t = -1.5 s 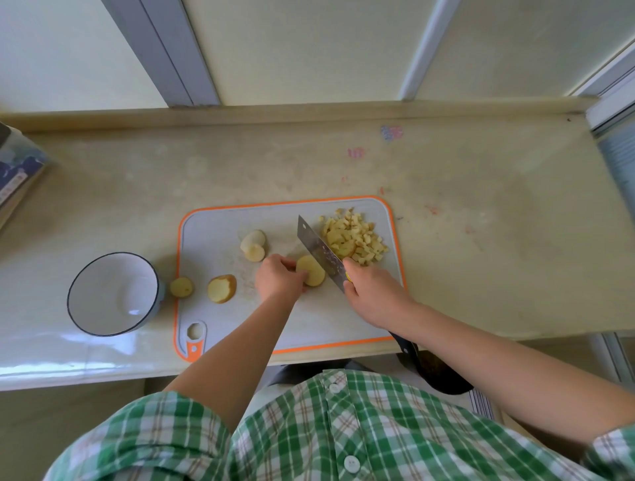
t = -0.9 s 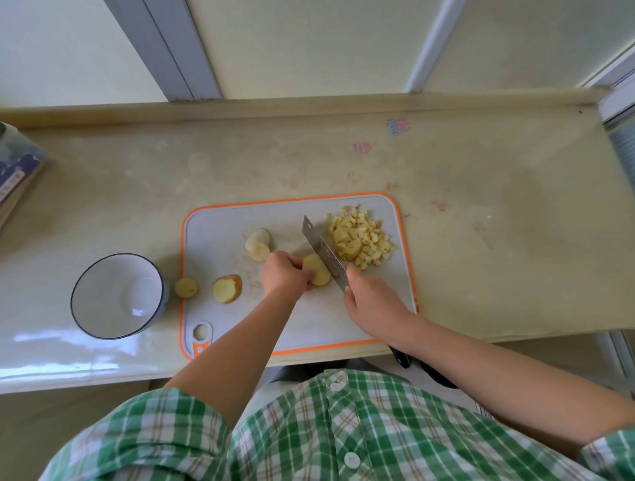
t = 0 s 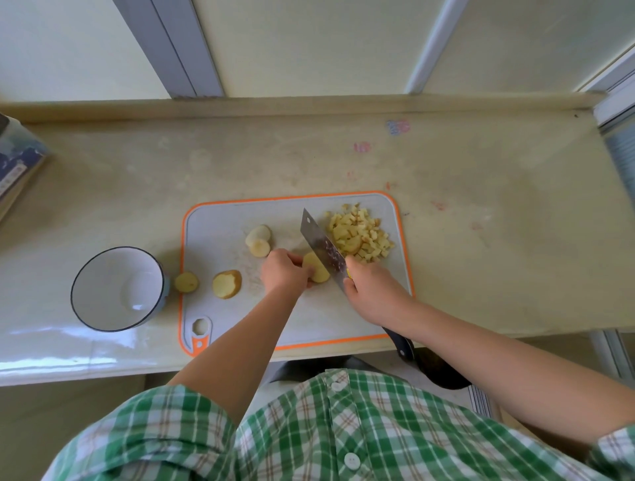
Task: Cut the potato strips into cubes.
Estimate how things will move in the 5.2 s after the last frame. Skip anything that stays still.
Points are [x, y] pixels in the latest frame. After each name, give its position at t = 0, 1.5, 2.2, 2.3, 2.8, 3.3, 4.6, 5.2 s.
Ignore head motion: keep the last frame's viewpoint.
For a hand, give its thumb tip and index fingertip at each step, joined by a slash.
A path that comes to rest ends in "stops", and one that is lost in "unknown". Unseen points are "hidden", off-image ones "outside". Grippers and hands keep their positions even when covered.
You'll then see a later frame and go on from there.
cleaver with black handle: [326, 252] [322, 254] [317, 250] [318, 245] [318, 258] [313, 253] [311, 259] [362, 230]
left hand: [310, 270]/[306, 265] [306, 266]/[306, 270] [305, 266]/[305, 269] [305, 266]/[305, 270] [304, 269]/[305, 276] [304, 267]/[305, 275] [301, 268]/[305, 280] [307, 267]/[328, 251]
right hand: [346, 274]/[352, 279] [342, 280]/[346, 283] [334, 277]/[339, 281] [335, 271]/[339, 274] [339, 283]/[342, 287] [333, 280]/[337, 283] [332, 282]/[337, 286] [376, 255]/[390, 262]

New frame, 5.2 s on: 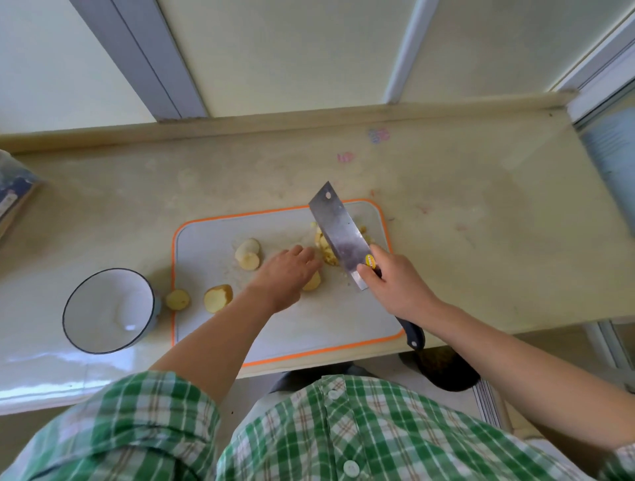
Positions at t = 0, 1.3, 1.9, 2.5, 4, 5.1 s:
cleaver with black handle: [345, 238] [304, 247] [311, 256] [308, 254] [320, 256] [310, 258]
pile of diced potato: [328, 246] [349, 239] [336, 231] [332, 241] [345, 242] [345, 242]
left hand: [296, 277]/[316, 260] [301, 256]/[323, 267] [299, 253]/[311, 264] [291, 248]/[303, 260] [311, 279]/[296, 257] [310, 281]/[294, 261]
right hand: [361, 261]/[373, 267] [332, 272]/[310, 249] [330, 247]/[315, 232] [328, 236]/[329, 214] [341, 277]/[347, 283] [331, 289]/[333, 292]

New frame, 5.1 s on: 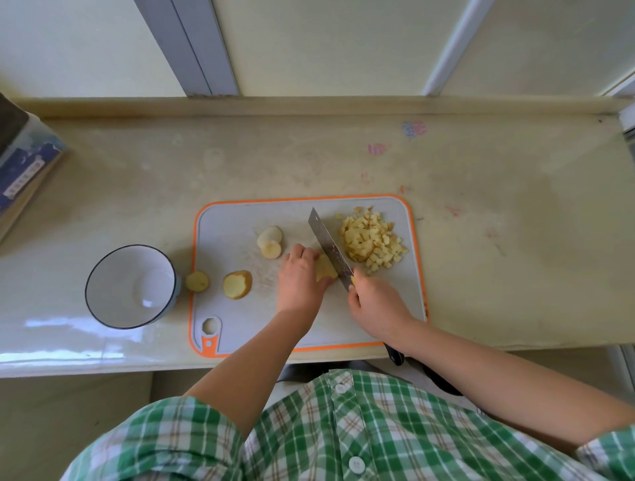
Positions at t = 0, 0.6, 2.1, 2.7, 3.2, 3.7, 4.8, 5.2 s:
cleaver with black handle: [334, 252] [336, 253] [331, 258] [325, 252] [323, 261] [320, 259] [318, 266] [323, 278]
left hand: [331, 275]/[316, 253] [323, 277]/[309, 262] [313, 273]/[310, 263] [313, 273]/[310, 263] [305, 271]/[306, 266] [306, 272]/[307, 266] [307, 271]/[309, 273] [273, 256]/[278, 260]
right hand: [353, 286]/[354, 289] [356, 273]/[355, 261] [350, 284]/[354, 289] [343, 281]/[344, 282] [343, 290]/[345, 291] [340, 291]/[337, 283] [338, 296]/[336, 282] [346, 298]/[349, 289]

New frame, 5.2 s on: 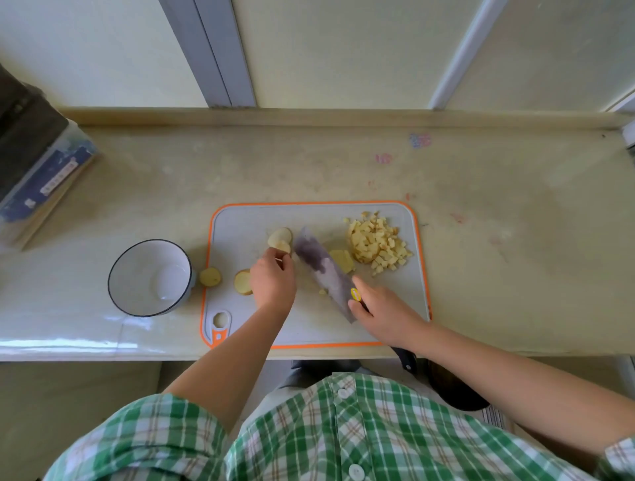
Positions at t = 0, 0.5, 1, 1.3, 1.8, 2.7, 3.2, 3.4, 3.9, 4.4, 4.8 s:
cleaver with black handle: [329, 277] [354, 261] [354, 258] [335, 285] [350, 283] [343, 260] [329, 254] [336, 251] [350, 261] stops
stack of potato slices with brown skin: [243, 282] [243, 282] [243, 282] hidden hidden hidden [254, 284] [290, 282] [335, 280] stops
left hand: [282, 255]/[287, 260] [288, 258]/[292, 259] [277, 267]/[278, 261] [272, 274]/[274, 266] [274, 284]/[278, 276] [261, 271]/[256, 257] [263, 286]/[244, 274] [299, 284]/[280, 273] [328, 280]/[319, 279] [331, 276]/[323, 277] [330, 279]/[330, 286]
right hand: [351, 296]/[354, 289] [373, 280]/[378, 279] [379, 278]/[387, 278] [360, 304]/[362, 303] [375, 295]/[382, 297] [365, 275]/[374, 276] [353, 272]/[369, 274] [361, 269]/[376, 272] [372, 283]/[380, 280] [374, 285]/[375, 282] [370, 289]/[370, 289]

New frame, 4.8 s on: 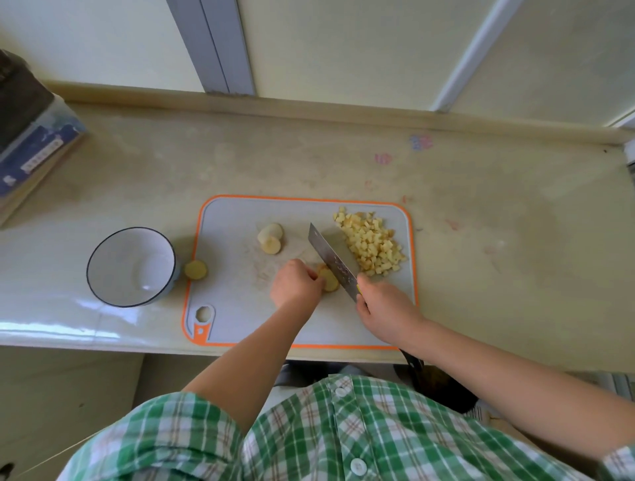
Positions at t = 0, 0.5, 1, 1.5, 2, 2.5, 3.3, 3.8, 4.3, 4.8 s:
cleaver with black handle: [336, 265] [339, 263] [334, 268] [329, 267] [332, 259] [331, 270] [333, 259] [327, 275] [348, 236] [364, 251]
left hand: [319, 279]/[319, 286] [319, 279]/[320, 287] [316, 281]/[321, 290] [316, 282]/[320, 293] [317, 284]/[321, 289] [314, 284]/[319, 288] [317, 284]/[319, 286] [313, 284]/[319, 286] [315, 277]/[310, 272] [323, 286]/[325, 266]
right hand: [359, 292]/[360, 292] [360, 289]/[360, 288] [358, 290]/[366, 295] [351, 297]/[347, 284] [352, 286]/[359, 290] [354, 299]/[360, 303] [354, 288]/[361, 293] [348, 302]/[355, 308] [363, 269]/[376, 280] [381, 279]/[394, 289]

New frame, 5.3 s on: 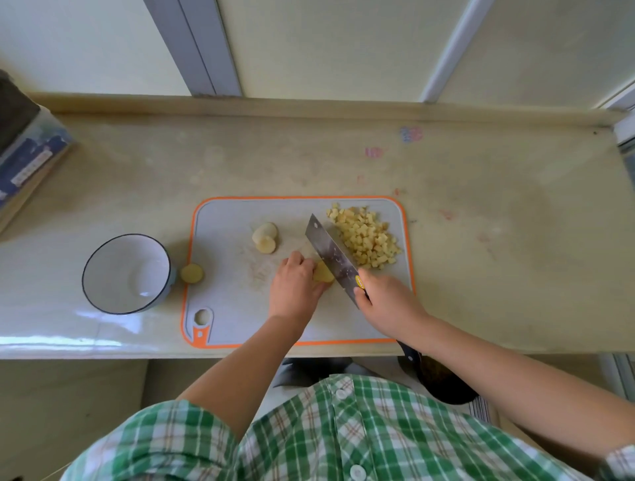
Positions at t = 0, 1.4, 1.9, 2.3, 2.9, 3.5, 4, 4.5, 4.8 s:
cleaver with black handle: [335, 261] [331, 259] [328, 258] [330, 249] [323, 263] [326, 252] [321, 267] [330, 258] [319, 287]
stack of potato slices with brown skin: [322, 273] [322, 274] [320, 273] [322, 274] [319, 275] [319, 276] [312, 280] [314, 280] [332, 263]
left hand: [326, 280]/[313, 268] [320, 280]/[311, 270] [320, 280]/[313, 270] [321, 279]/[311, 268] [318, 280]/[311, 276] [313, 279]/[309, 273] [305, 278]/[305, 279] [307, 278]/[306, 276] [267, 272]/[267, 264]
right hand: [356, 285]/[364, 288] [352, 281]/[362, 287] [347, 286]/[354, 293] [350, 273]/[360, 279] [346, 291]/[351, 297] [343, 278]/[352, 286] [343, 294]/[353, 304] [345, 282]/[353, 289] [344, 307]/[357, 312]

